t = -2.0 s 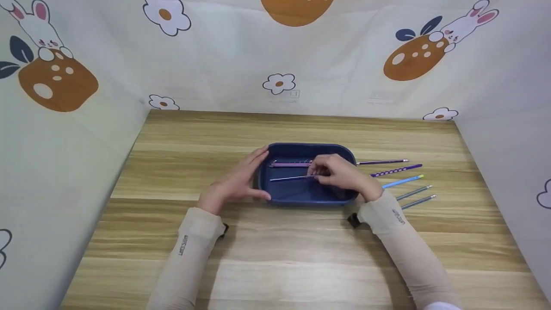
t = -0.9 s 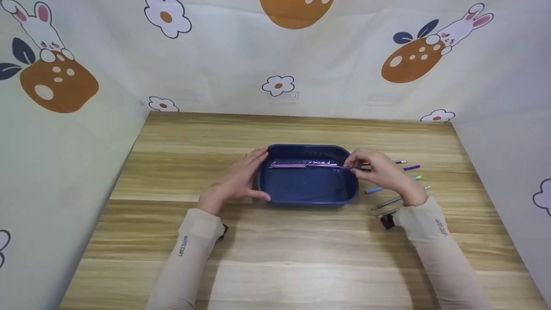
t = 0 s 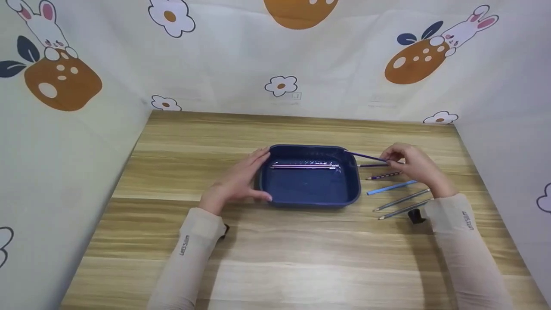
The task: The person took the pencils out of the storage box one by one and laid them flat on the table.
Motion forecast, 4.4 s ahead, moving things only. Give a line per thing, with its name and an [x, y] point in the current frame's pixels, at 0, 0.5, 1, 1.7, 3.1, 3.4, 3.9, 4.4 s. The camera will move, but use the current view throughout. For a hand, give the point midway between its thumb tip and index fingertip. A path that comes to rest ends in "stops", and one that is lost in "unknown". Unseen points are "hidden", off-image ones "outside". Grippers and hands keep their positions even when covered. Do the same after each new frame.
right hand: [382, 163] [388, 159] [388, 159] [385, 157] [372, 157] [365, 158] [351, 161] [339, 161]

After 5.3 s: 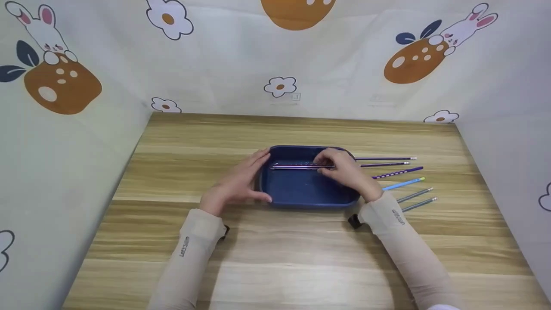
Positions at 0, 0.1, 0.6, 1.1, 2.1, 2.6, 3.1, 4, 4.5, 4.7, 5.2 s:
black striped pencil: [302, 169] [302, 169] [302, 169] [301, 171] [301, 172] [303, 169] [310, 170] [336, 177] [358, 186] [368, 190] [385, 200]
right hand: [313, 169] [311, 170] [307, 172] [309, 175] [308, 176] [314, 174] [322, 176] [350, 186] [372, 194] [381, 198] [398, 206]

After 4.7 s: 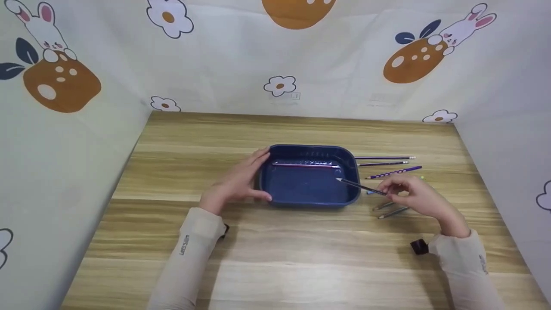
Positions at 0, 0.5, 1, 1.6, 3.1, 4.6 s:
black striped pencil: [368, 189] [385, 199] [395, 214] [398, 220] [402, 214] [402, 214]
right hand: [380, 197] [397, 205] [403, 217] [407, 221] [402, 208] [330, 179]

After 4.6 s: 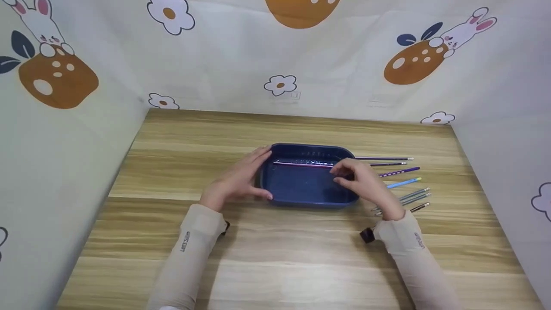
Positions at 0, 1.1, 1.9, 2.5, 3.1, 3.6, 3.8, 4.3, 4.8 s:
red pencil: [306, 164] [306, 164] [305, 171] [311, 168] [340, 182] [378, 196] [387, 205] [400, 225] [402, 232]
right hand: [329, 179] [315, 170] [316, 176] [325, 177] [357, 191] [394, 206] [405, 214] [416, 228] [417, 231]

